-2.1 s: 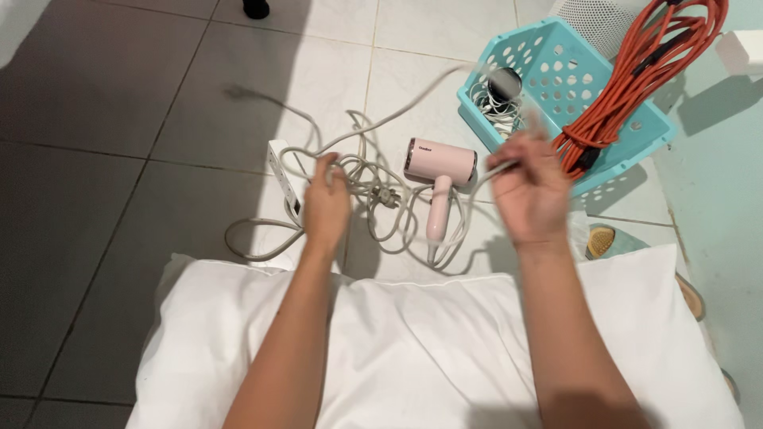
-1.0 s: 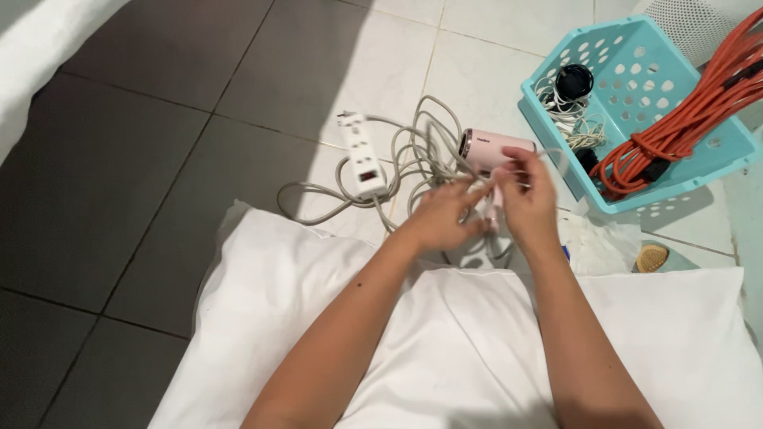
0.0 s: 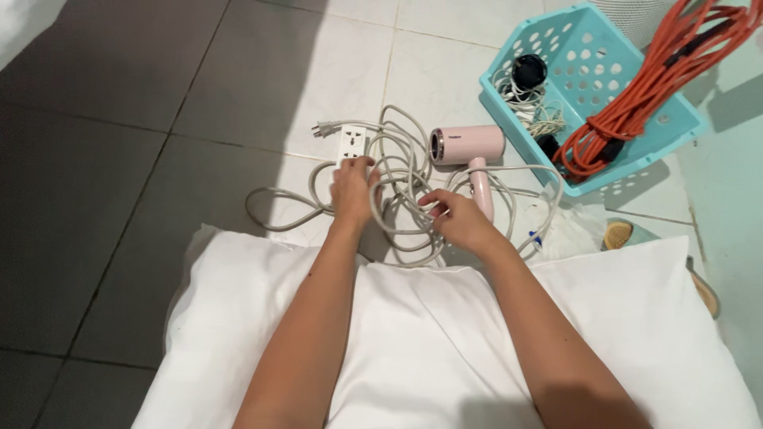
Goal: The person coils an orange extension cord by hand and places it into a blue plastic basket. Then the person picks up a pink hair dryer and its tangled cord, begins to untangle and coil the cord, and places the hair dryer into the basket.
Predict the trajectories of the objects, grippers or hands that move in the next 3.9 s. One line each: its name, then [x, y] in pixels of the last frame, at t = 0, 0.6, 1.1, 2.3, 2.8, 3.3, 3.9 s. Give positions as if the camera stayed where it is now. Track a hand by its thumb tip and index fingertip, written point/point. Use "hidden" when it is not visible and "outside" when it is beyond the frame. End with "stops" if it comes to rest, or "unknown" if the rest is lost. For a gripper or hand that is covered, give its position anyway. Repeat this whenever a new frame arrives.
white power strip with grey cord: [351, 153] [344, 167] [344, 166] [242, 139] [210, 133] [219, 136] [219, 136]
pink hair dryer with cord: [470, 150] [470, 150] [470, 150] [470, 150] [468, 143] [456, 138] [434, 126]
left hand: [375, 172]/[369, 162] [386, 197]/[392, 181] [402, 197]/[403, 179] [276, 148]/[257, 119] [260, 126]/[249, 116] [406, 147]/[398, 134] [376, 162]/[376, 144]
right hand: [438, 225]/[423, 207] [431, 207]/[428, 194] [425, 201]/[433, 177] [577, 143]/[561, 137] [501, 184]/[487, 187] [454, 199]/[452, 189] [560, 219]/[574, 226]

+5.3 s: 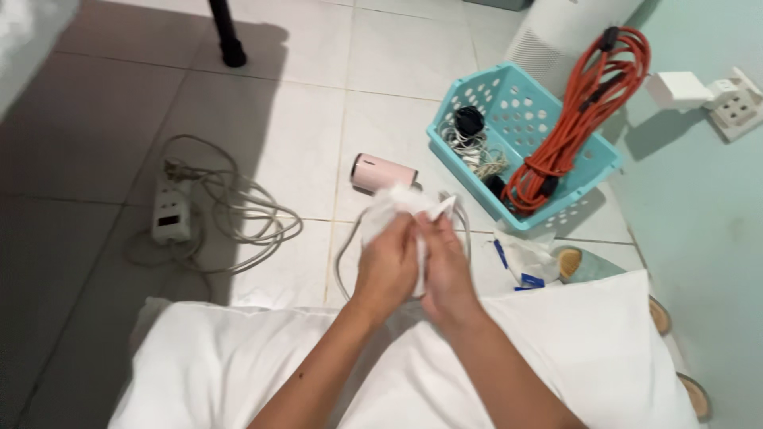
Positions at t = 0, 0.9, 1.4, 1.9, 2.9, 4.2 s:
white wipe: [403, 220] [544, 213] [602, 209] [422, 170] [414, 249] [475, 226]
left hand: [411, 235]/[412, 235] [344, 226]/[352, 240] [342, 221]/[344, 241] [378, 243]/[380, 263] [158, 196]/[176, 229] [289, 199]/[297, 218]
right hand: [427, 214]/[421, 207] [545, 256]/[556, 245] [607, 207]/[618, 200] [426, 229]/[416, 205] [417, 235]/[426, 233] [479, 233]/[486, 216]

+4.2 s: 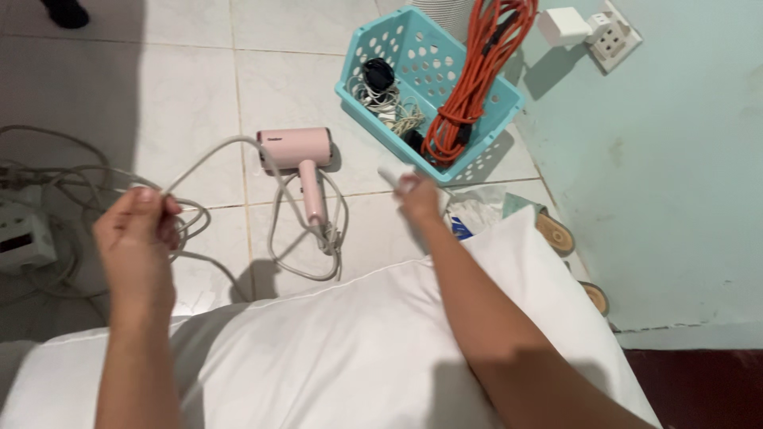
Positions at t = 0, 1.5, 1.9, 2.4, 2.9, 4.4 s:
pink hair dryer with cord: [298, 154] [288, 186] [276, 209] [304, 198] [291, 181] [272, 183]
white wipe: [399, 182] [397, 125] [318, 202] [371, 232] [353, 224] [328, 214]
left hand: [155, 189]/[172, 211] [81, 229]/[112, 209] [291, 214]/[312, 237] [203, 183]/[226, 189] [255, 234]/[243, 201] [250, 211]/[265, 220]
right hand: [404, 189]/[409, 170] [430, 116]/[405, 115] [348, 156]/[334, 178] [358, 237]/[380, 217] [343, 210]/[364, 219] [349, 179]/[331, 184]

